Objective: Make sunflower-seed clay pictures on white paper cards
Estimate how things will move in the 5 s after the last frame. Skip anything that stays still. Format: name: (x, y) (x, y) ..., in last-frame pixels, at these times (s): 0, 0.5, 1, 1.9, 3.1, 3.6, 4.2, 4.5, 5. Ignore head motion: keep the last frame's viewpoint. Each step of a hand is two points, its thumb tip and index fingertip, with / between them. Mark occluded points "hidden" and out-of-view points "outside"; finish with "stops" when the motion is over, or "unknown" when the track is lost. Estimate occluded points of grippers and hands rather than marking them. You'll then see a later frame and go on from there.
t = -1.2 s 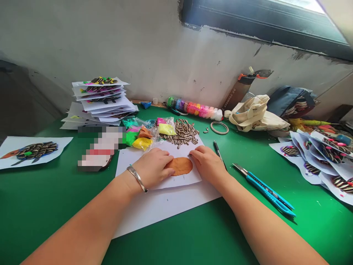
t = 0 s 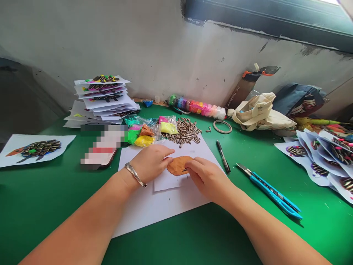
left hand: (171, 157)/(175, 154) (178, 166)/(176, 165) (181, 170)/(180, 162) (182, 169)/(182, 161) (181, 171)/(181, 163) (181, 171)/(181, 163) (180, 170)/(179, 166) (181, 170)/(177, 168) (175, 164)/(179, 164)
right hand: (191, 170)/(184, 172) (191, 169)/(187, 174) (198, 165)/(193, 169) (202, 155)/(199, 158) (190, 169)/(187, 153) (189, 167)/(188, 149) (183, 173)/(181, 156) (184, 172)/(180, 157) (179, 171)/(177, 157)

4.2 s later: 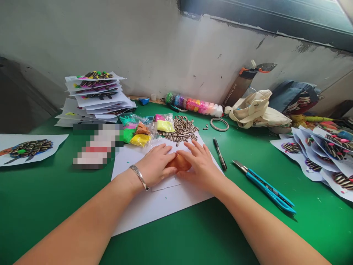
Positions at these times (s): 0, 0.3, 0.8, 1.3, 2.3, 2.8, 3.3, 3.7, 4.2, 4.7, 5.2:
small white paper card: (177, 175) (176, 176) (174, 176) (169, 176) (171, 177) (173, 176) (175, 176) stops
left hand: (176, 168)/(175, 164) (177, 168)/(174, 167) (172, 162)/(175, 163) (173, 162)/(173, 166) (173, 167)/(175, 164) stops
right hand: (180, 172)/(177, 154) (180, 170)/(176, 155) (176, 170)/(173, 156) (172, 170)/(172, 156) (175, 170)/(172, 157) (176, 171)/(174, 156) (179, 169)/(175, 157) (184, 169)/(178, 158) (186, 167)/(179, 159) (187, 167)/(180, 158) (189, 165)/(182, 159)

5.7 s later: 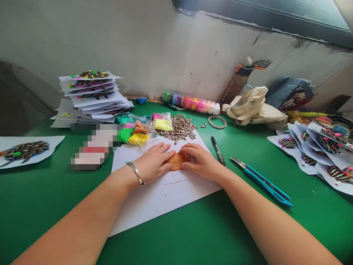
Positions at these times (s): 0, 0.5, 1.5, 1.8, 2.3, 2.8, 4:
flattened orange clay oval: (178, 161) (176, 162) (173, 162) (173, 162) (172, 162) stops
small white paper card: (176, 173) (174, 174) (168, 175) (168, 175) (167, 174) (166, 175) (164, 175)
left hand: (171, 165)/(176, 155) (171, 165)/(175, 159) (165, 160)/(175, 159) (164, 160)/(175, 159) (165, 163)/(173, 160) (164, 162)/(173, 159) (160, 160)/(172, 157)
right hand: (183, 164)/(179, 155) (180, 165)/(176, 152) (171, 168)/(172, 155) (170, 165)/(172, 156) (166, 164)/(170, 152) stops

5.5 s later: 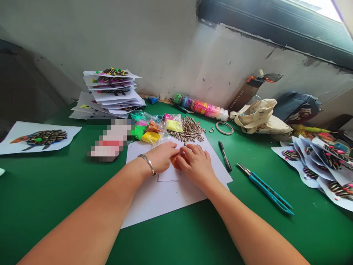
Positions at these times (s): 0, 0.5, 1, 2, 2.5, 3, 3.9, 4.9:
flattened orange clay oval: (180, 161) (179, 161) (179, 160) (182, 160) (184, 161) stops
small white paper card: (174, 172) (176, 171) (172, 170) (171, 172) (180, 170) (183, 170) stops
left hand: (173, 157)/(182, 158) (171, 157)/(179, 159) (169, 156)/(178, 157) (170, 157)/(180, 152) (168, 155)/(180, 150) (172, 159)/(184, 156) stops
right hand: (180, 156)/(179, 153) (181, 155)/(180, 148) (177, 179)/(172, 163) (178, 182)/(172, 165) (194, 187)/(185, 168) (196, 181)/(189, 167) (201, 176)/(195, 166) (192, 179)/(189, 160)

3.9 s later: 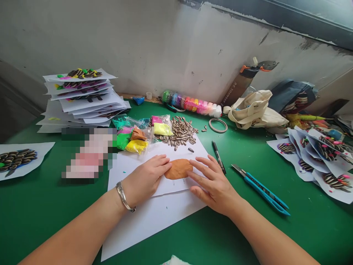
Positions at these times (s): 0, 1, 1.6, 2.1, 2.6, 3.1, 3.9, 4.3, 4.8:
flattened orange clay oval: (178, 169) (178, 169) (176, 168) (173, 169) (174, 169) (173, 168) (172, 169) stops
small white paper card: (176, 181) (175, 181) (171, 180) (167, 180) (166, 180) (164, 180) (163, 181) (161, 181) (158, 182)
left hand: (161, 170)/(174, 165) (155, 171)/(173, 164) (156, 168)/(170, 162) (158, 168)/(169, 164) (158, 168)/(169, 164) (156, 165)/(166, 163) (154, 165)/(164, 166) (152, 168)/(162, 169) (153, 167)/(162, 165)
right hand: (192, 187)/(187, 175) (184, 190)/(180, 169) (178, 191)/(174, 166) (171, 185)/(170, 161) (170, 180)/(170, 160) (168, 182)/(166, 165) (169, 180)/(167, 161) (164, 184)/(162, 165) (162, 189)/(159, 170)

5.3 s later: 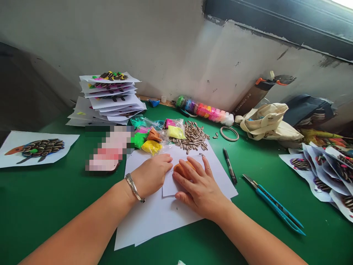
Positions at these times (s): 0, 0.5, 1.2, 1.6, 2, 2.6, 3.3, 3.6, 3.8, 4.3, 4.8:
small white paper card: (172, 183) (172, 182) (173, 182) (177, 179) (180, 179) (185, 179) stops
right hand: (178, 194)/(174, 176) (176, 193)/(173, 171) (178, 193)/(175, 169) (184, 205)/(179, 177) (186, 201)/(182, 174) (197, 185)/(194, 161) (192, 182)/(194, 161) (195, 178)/(197, 159) (195, 176)/(195, 161) (195, 174)/(193, 160) (190, 176)/(190, 155)

